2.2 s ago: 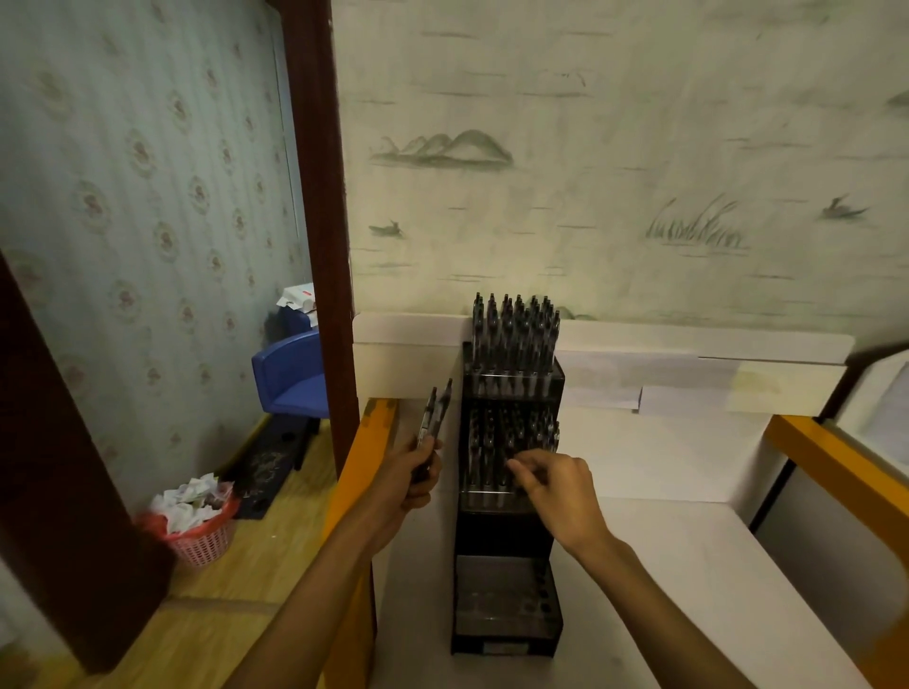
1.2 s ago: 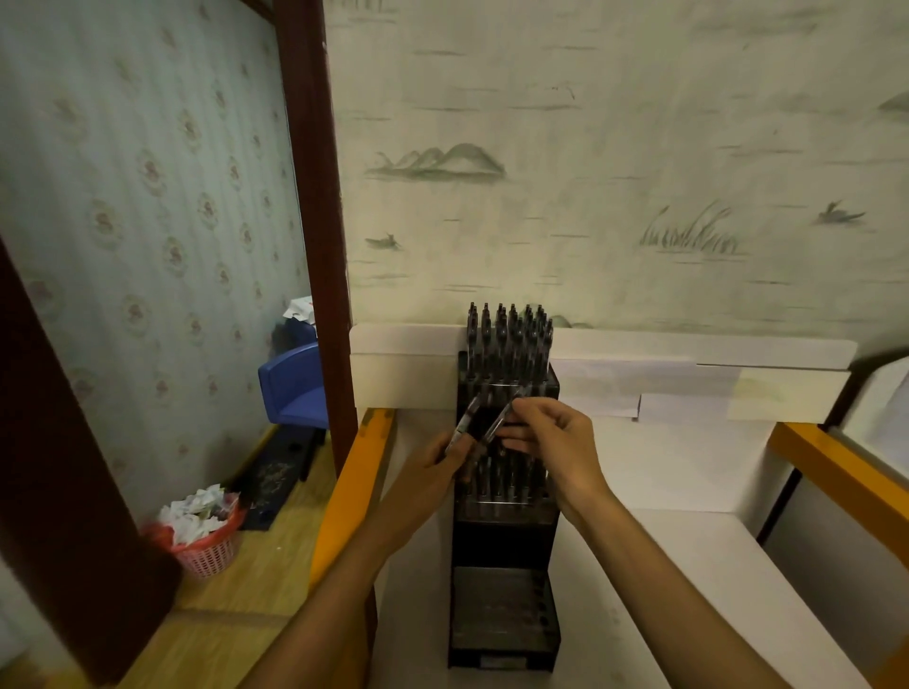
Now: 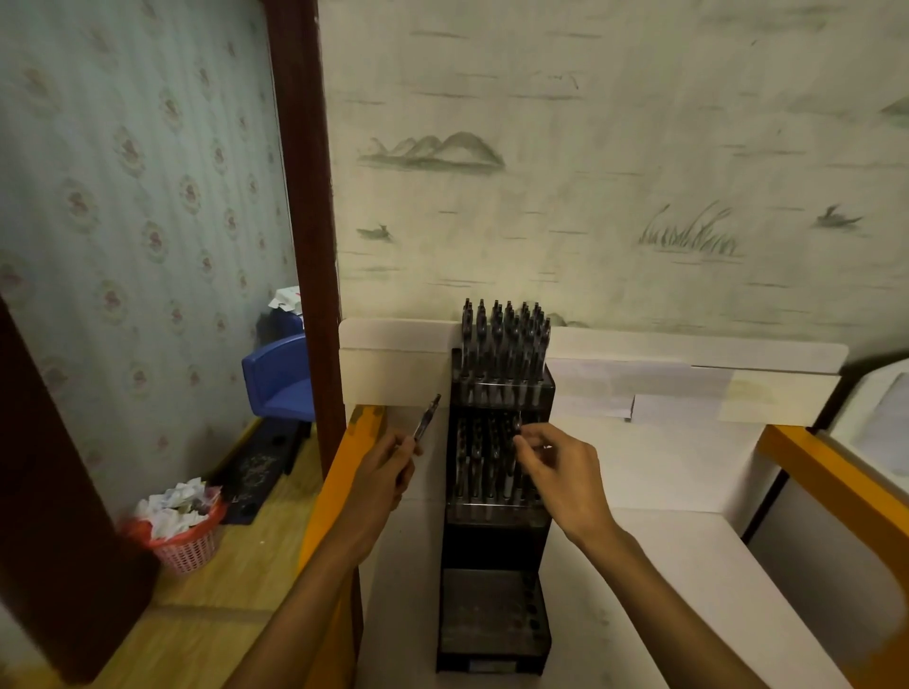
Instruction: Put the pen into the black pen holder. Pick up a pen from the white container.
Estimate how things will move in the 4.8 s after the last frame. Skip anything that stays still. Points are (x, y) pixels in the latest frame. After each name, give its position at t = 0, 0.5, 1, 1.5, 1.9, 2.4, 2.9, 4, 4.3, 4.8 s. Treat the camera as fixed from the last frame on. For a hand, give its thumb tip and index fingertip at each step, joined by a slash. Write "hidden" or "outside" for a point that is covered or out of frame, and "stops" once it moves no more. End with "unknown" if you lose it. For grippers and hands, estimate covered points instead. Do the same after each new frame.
black gel pen: (517, 455) (512, 481) hidden hidden hidden hidden hidden hidden hidden hidden
black gel pen: (425, 423) (426, 423) (433, 423) (492, 424) (509, 432) (540, 451) (529, 480) hidden hidden hidden
left hand: (409, 440)/(421, 456) (409, 439)/(425, 453) (418, 442)/(431, 453) (484, 433)/(495, 447) (467, 441)/(472, 452) (440, 452)/(443, 439) (441, 461)/(443, 443) (666, 517)/(675, 484) outside outside
right hand: (518, 441)/(514, 429) (511, 466)/(510, 461) (516, 450)/(516, 437) (497, 415)/(491, 426) (520, 411)/(514, 417) (538, 440)/(534, 435) (526, 455)/(527, 457) (718, 545)/(718, 517) outside outside

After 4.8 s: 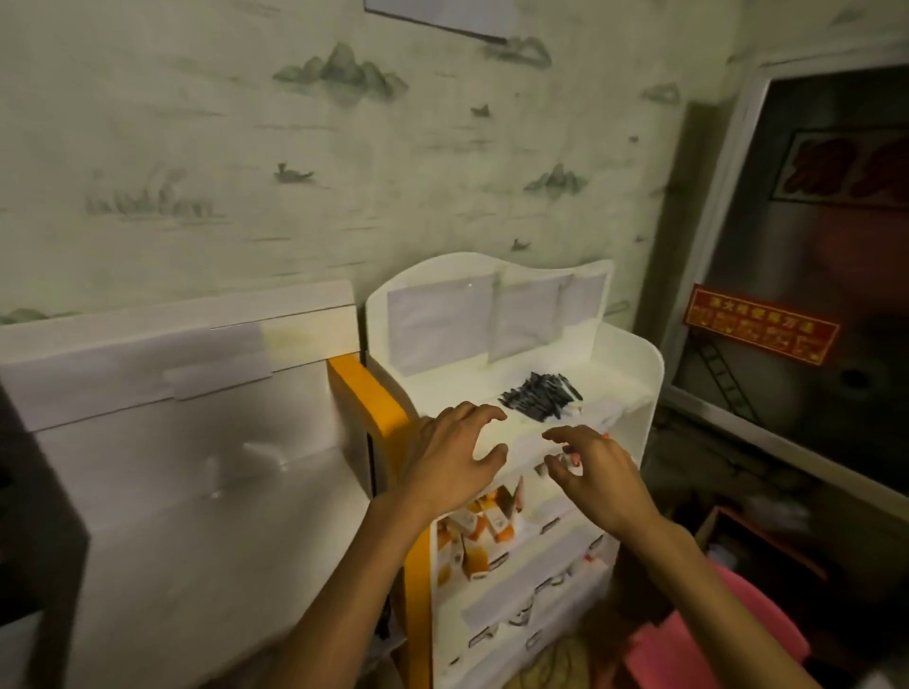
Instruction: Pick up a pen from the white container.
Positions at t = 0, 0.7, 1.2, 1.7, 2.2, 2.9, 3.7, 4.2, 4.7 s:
left hand: (506, 442)/(505, 414) (538, 386)/(532, 375) (525, 389)/(513, 389) (531, 396)/(506, 413) (541, 389)/(501, 407) (531, 397)/(509, 410) (510, 399)/(508, 408) (521, 397)/(515, 406) (526, 404)/(515, 408)
right hand: (544, 456)/(540, 433) (575, 395)/(570, 383) (573, 374)/(567, 364) (566, 370)/(559, 362) (570, 370)/(562, 362) (566, 367)/(557, 359) stops

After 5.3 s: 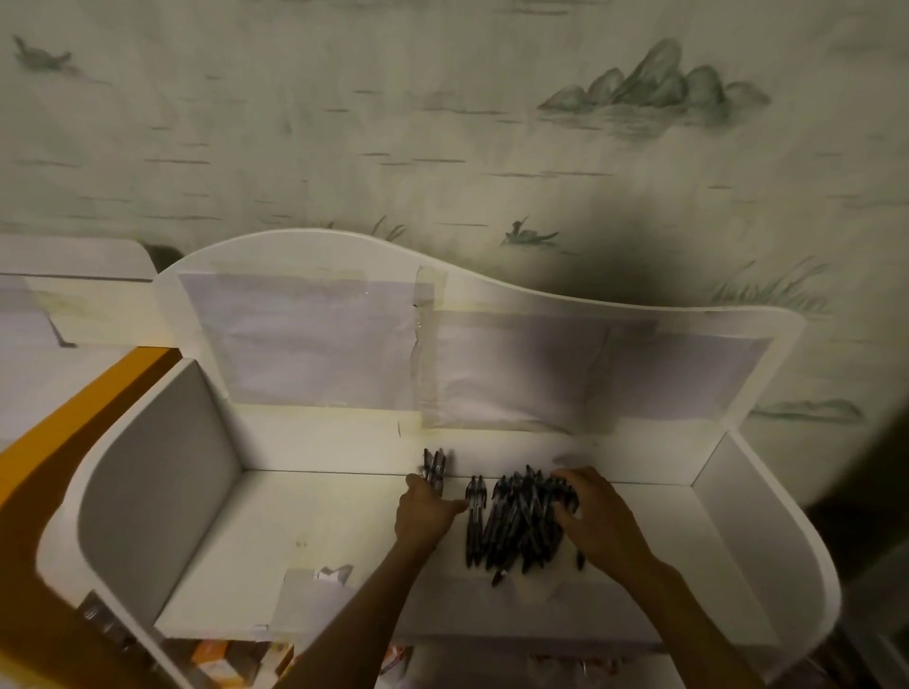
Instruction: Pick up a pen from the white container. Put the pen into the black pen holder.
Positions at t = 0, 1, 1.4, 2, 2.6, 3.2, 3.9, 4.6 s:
bunch of black gel pens: (433, 480) (420, 470) (395, 472) (384, 478) (315, 405) outside outside outside
left hand: (467, 501)/(426, 487) (433, 486)/(428, 474) (425, 463)/(416, 474) (405, 473)/(403, 482) (328, 396)/(325, 409) outside outside outside
right hand: (553, 500)/(552, 468) (532, 488)/(530, 461) (517, 489)/(515, 462) (515, 480)/(511, 454) (395, 413)/(389, 385) outside outside outside

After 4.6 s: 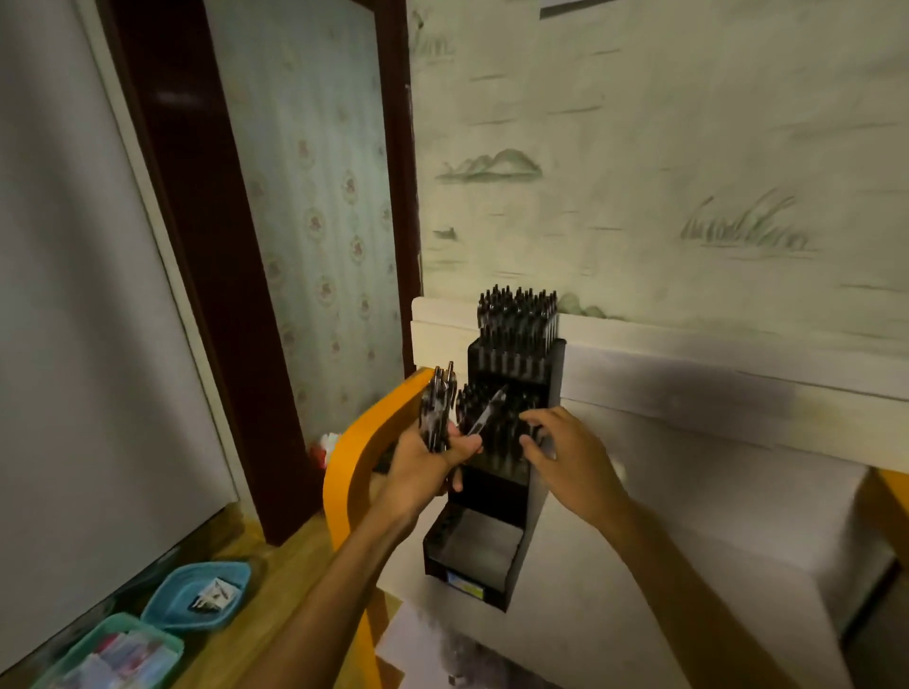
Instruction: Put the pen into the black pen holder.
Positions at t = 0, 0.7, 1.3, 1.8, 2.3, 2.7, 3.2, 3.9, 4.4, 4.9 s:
bunch of black gel pens: (439, 416) (438, 388) (446, 388) (429, 386) (425, 386) (422, 389) (421, 393) (425, 417) stops
black gel pen: (484, 416) (478, 395) (488, 397) (534, 403) (525, 415) (524, 423) (523, 441) hidden hidden hidden
black gel pen: hidden hidden hidden hidden hidden hidden (449, 387) (448, 413) (446, 447) (436, 471)
left hand: (476, 437)/(461, 449) (463, 405)/(455, 415) (462, 393)/(471, 412) (438, 398)/(439, 412) (431, 395)/(443, 395) (431, 394)/(443, 402) (435, 403)/(438, 418) (437, 427)/(445, 439) (436, 419)/(438, 429) (429, 422)/(427, 427)
right hand: (522, 436)/(519, 417) (504, 414)/(506, 401) (506, 382)/(499, 388) (538, 391)/(544, 387) (524, 406)/(528, 405) (524, 410)/(529, 410) (520, 435)/(524, 442) (459, 409)/(461, 409) (461, 438)/(466, 431) (449, 461)/(451, 465)

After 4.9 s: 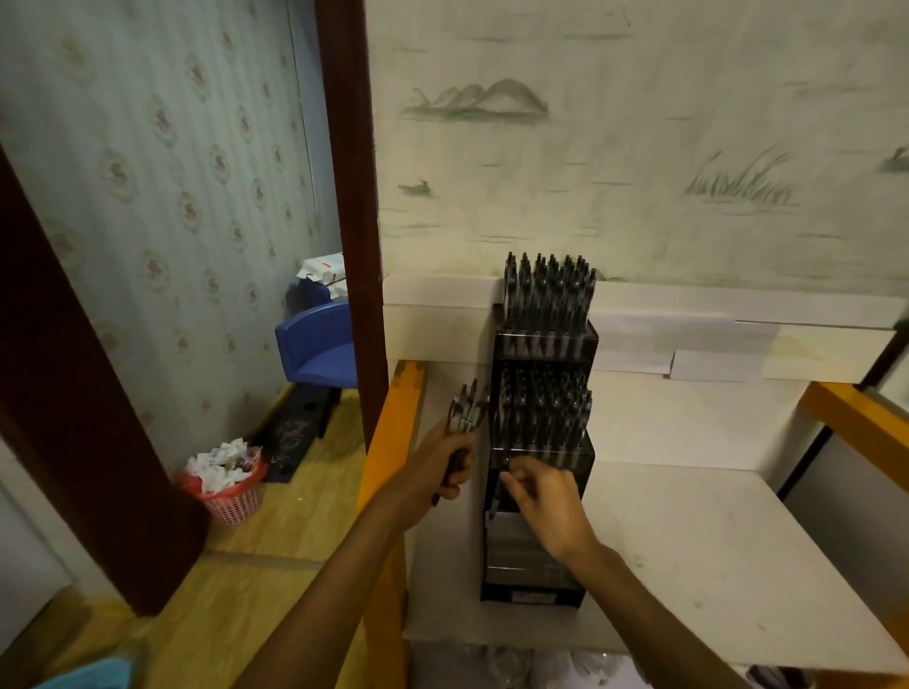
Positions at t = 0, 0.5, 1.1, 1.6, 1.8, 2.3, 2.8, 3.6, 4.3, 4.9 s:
black gel pen: (498, 490) (500, 499) (497, 513) stops
black gel pen: hidden hidden hidden (501, 412) (506, 415) (525, 471) (516, 493) (512, 515) stops
black gel pen: hidden hidden hidden hidden hidden (462, 388) (467, 392) (489, 407) (490, 422) (539, 441)
left hand: (477, 434)/(474, 440) (476, 425)/(483, 422) (480, 432)/(487, 443) (483, 430)/(494, 445) (477, 423)/(493, 440) (458, 409)/(475, 421) (463, 412)/(480, 423) (481, 427)/(488, 437) (478, 425)/(489, 435) (470, 425)/(478, 438)
right hand: (505, 473)/(505, 476) (506, 483)/(507, 485) (511, 478)/(506, 484) (512, 410)/(503, 401) (519, 403)/(511, 398) (527, 455)/(531, 447) (516, 475)/(520, 472) (531, 480)/(528, 479) (505, 407)/(498, 400) (550, 414)/(551, 402)

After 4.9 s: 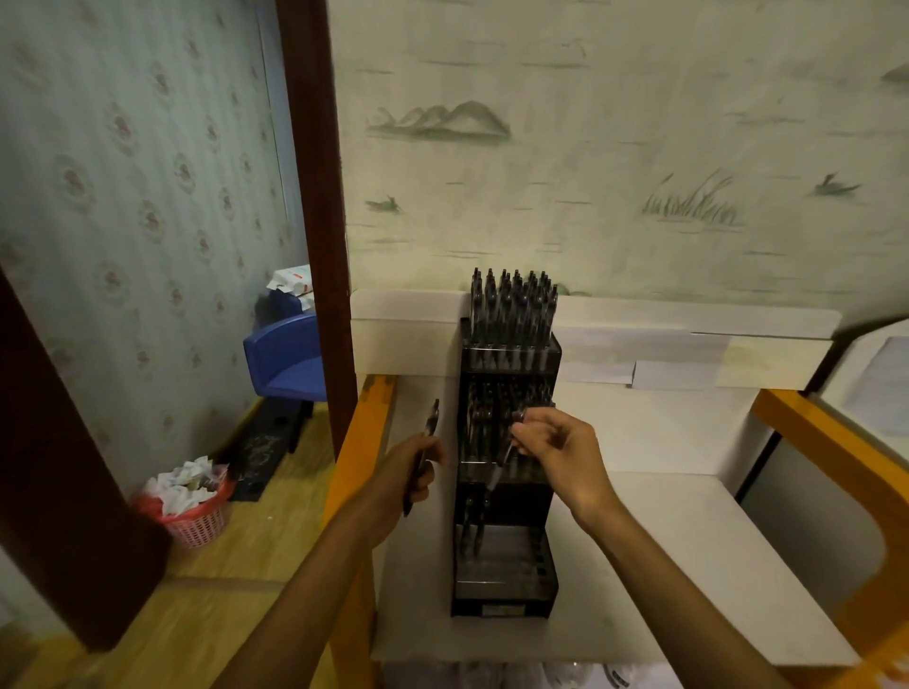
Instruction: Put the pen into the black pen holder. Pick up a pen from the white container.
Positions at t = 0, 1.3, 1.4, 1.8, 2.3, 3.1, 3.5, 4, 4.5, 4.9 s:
bunch of black gel pens: (423, 452) (434, 447) (446, 445) (460, 441) (473, 449) (519, 500) (510, 524) (509, 529) hidden hidden
black gel pen: (504, 455) (496, 527) (495, 528) (494, 529) (494, 529) (494, 529) (494, 529) (494, 529) hidden hidden
left hand: (438, 440)/(446, 453) (445, 446)/(453, 453) (453, 445)/(461, 453) (462, 453)/(474, 451) (468, 462)/(477, 462) (454, 457)/(457, 448) (451, 455)/(454, 449) (458, 464)/(463, 453) (568, 495)/(576, 477) (822, 579)/(820, 547)
right hand: (515, 427)/(516, 415) (502, 517)/(500, 516) (510, 515)/(507, 518) (491, 453)/(488, 439) (486, 438)/(483, 431) (524, 483)/(520, 470) (514, 508)/(512, 510) (515, 511)/(514, 505) (620, 513)/(621, 491) (864, 603)/(854, 573)

